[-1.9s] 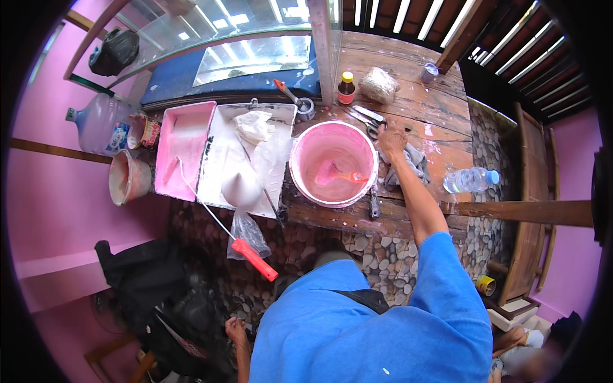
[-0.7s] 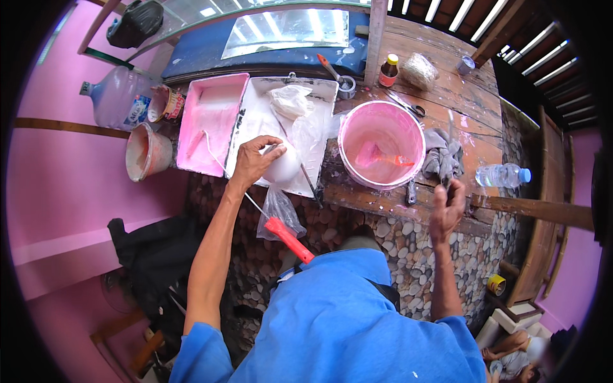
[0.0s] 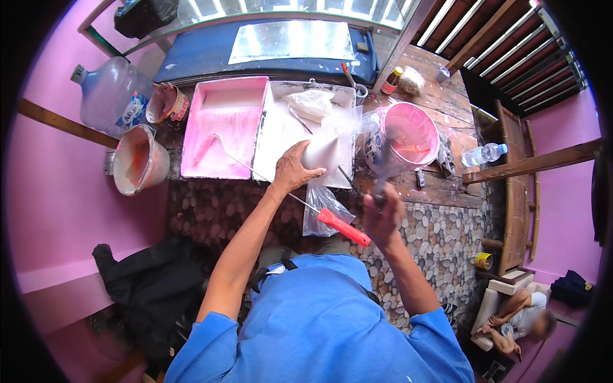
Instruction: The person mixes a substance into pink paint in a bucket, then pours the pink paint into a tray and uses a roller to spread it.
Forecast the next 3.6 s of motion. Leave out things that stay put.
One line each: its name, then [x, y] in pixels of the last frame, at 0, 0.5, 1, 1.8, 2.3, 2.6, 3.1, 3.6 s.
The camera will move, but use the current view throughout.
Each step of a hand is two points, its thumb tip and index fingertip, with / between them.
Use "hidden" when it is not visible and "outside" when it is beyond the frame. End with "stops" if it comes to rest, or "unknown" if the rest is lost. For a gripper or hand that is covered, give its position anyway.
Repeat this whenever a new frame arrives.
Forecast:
knife with dark handle: [383, 172] [361, 159] [369, 186] hidden hidden [359, 171] [336, 180] [330, 183]
knotted plastic bag of white paint: [321, 156] [329, 158] [338, 164] [320, 166] [320, 165] [330, 166] [333, 169] [327, 171]
left hand: [324, 171]/[308, 141] [326, 171]/[310, 142] [329, 173]/[327, 138] [314, 175]/[314, 142] [315, 173]/[314, 140] [322, 171]/[326, 140] [336, 149]/[341, 142] [336, 152]/[340, 150]
right hand: [361, 196]/[375, 182] [353, 189]/[365, 177] [346, 210]/[355, 201] [321, 202]/[333, 187] [329, 201]/[344, 180] [336, 198]/[347, 186] [330, 202]/[324, 205] [325, 194]/[322, 188]

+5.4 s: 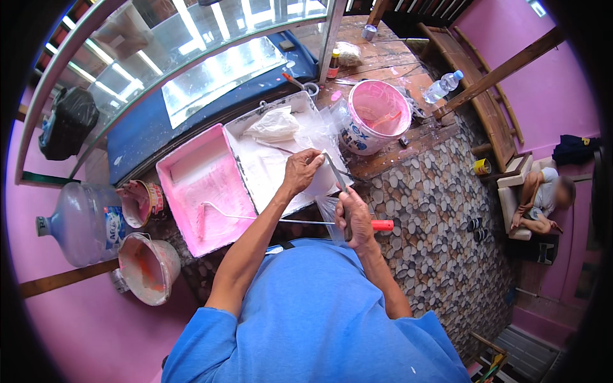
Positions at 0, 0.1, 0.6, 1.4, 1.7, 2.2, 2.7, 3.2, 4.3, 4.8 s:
knife with dark handle: [338, 180] [338, 183] [363, 156] [405, 164] [393, 155] hidden hidden hidden hidden [353, 224]
knotted plastic bag of white paint: [322, 178] [323, 179] [325, 186] [321, 181] [319, 180] [319, 183] [313, 182] [304, 179] hidden [227, 260]
left hand: [323, 157]/[323, 157] [324, 158]/[324, 157] [327, 171]/[327, 170] [316, 168]/[318, 171] [312, 169]/[314, 171] [305, 170]/[308, 173] [297, 168]/[299, 170] [284, 172]/[286, 174] [205, 174]/[188, 164] [193, 198]/[189, 187]
right hand: [345, 193]/[335, 185] [334, 200]/[335, 185] [359, 169]/[360, 151] [399, 174]/[405, 168] [386, 162]/[395, 156] [337, 177]/[336, 166] [413, 183]/[413, 180] [361, 285]/[362, 284] [344, 200]/[344, 194] [359, 229]/[359, 230]

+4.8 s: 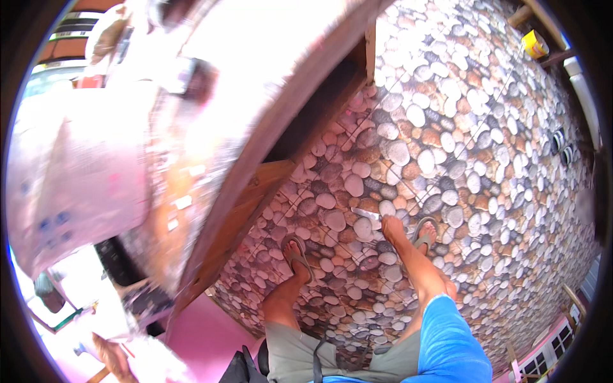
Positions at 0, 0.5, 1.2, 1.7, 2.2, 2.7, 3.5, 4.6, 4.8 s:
knife with dark handle: [370, 215] [427, 310] [108, 351] [104, 352] [109, 350] hidden [54, 259] [90, 254] [90, 254]
knotted plastic bag of white paint: [158, 362] [120, 306] [114, 325] [116, 327] [123, 326] [123, 337] [102, 325] [109, 332] [92, 337]
left hand: [93, 336]/[93, 322] [103, 302]/[106, 296] [99, 309]/[102, 301] [101, 313]/[105, 304] [107, 312]/[113, 303] [113, 329]/[117, 322] [96, 319]/[100, 313] [92, 318]/[94, 311] [78, 322]/[81, 316]
right hand: [382, 221]/[383, 222] [431, 339]/[440, 333] outside outside outside unknown

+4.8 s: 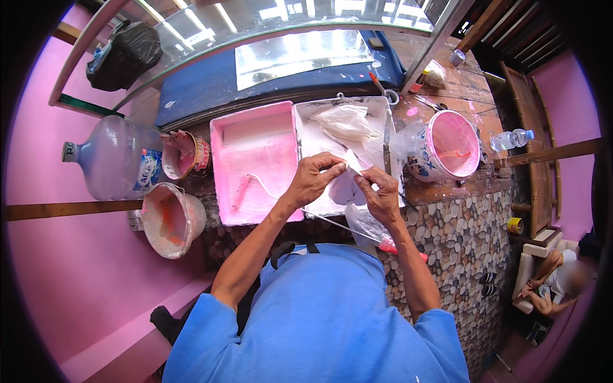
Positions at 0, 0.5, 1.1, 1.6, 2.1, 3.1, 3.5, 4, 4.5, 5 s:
knotted plastic bag of white paint: [346, 188] [308, 179] [292, 172] [293, 163] [293, 158] [269, 154] [266, 156] [303, 153] [291, 155] [273, 156]
left hand: [343, 168]/[347, 167] [298, 177]/[327, 156] [277, 162]/[306, 164] [276, 150]/[302, 150] [282, 149]/[306, 149] [261, 150]/[280, 145] [261, 151]/[276, 147] [299, 146]/[316, 147] [285, 147]/[301, 149] [267, 149]/[281, 149]
right hand: [357, 179]/[357, 177] [311, 164]/[317, 168] [280, 136]/[284, 142] [280, 129]/[288, 132] [284, 131]/[290, 131] [251, 135]/[268, 139] [245, 139]/[262, 139] [285, 132]/[302, 137] [274, 135]/[291, 138] [255, 136]/[271, 140]

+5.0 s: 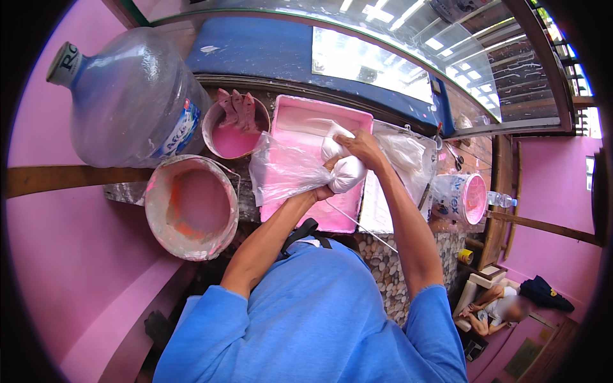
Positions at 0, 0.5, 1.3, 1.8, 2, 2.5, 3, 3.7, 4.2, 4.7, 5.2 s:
knotted plastic bag of white paint: [343, 163] [378, 175] [344, 164] [362, 175] [356, 172] [349, 168] [364, 180] [415, 200] [416, 158] [397, 147] [404, 151]
left hand: [338, 153]/[351, 158] [375, 172]/[382, 171] [339, 158]/[349, 157] [368, 172]/[371, 168] [366, 173]/[365, 165] [362, 182]/[357, 169] [367, 192]/[366, 172] [372, 175]/[371, 175] [382, 145]/[380, 136] [372, 182]/[368, 166] [344, 191]/[340, 189]
right hand: [335, 137]/[343, 144] [376, 150]/[380, 157] [339, 139]/[345, 140] [364, 150]/[364, 143] [356, 148]/[356, 144] [358, 150]/[358, 152] [380, 169]/[381, 162] [432, 201]/[434, 196] [430, 158]/[430, 154] [398, 150]/[398, 147] [445, 194]/[447, 190]

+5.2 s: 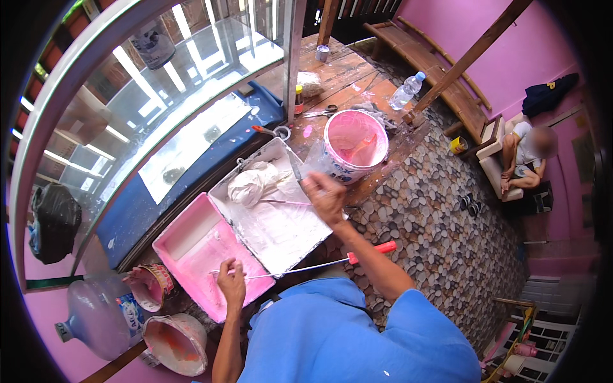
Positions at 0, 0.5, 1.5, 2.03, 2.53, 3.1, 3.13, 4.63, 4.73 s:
knotted plastic bag of white paint: [247, 188] [247, 188] [247, 188] [250, 187] [242, 192] [239, 194] stops
small clear water bottle with blue cap: [407, 91] [403, 94] [432, 85] [401, 214] [379, 206] [347, 234] [344, 236] [245, 299] [242, 299]
left hand: [236, 263]/[236, 262] [249, 331]/[248, 333] [269, 261]/[265, 261] [245, 184]/[243, 185] [224, 189]/[224, 193] [233, 207]/[222, 209] [241, 214]/[228, 212] [226, 329]/[219, 311] [224, 330]/[215, 313]
right hand: [306, 182]/[310, 173] [408, 81]/[425, 73] [449, 65]/[455, 66] [426, 194]/[435, 183] [397, 202]/[409, 189] [356, 236]/[365, 220] [352, 238]/[361, 222] [252, 307]/[239, 283] [251, 308]/[237, 284]

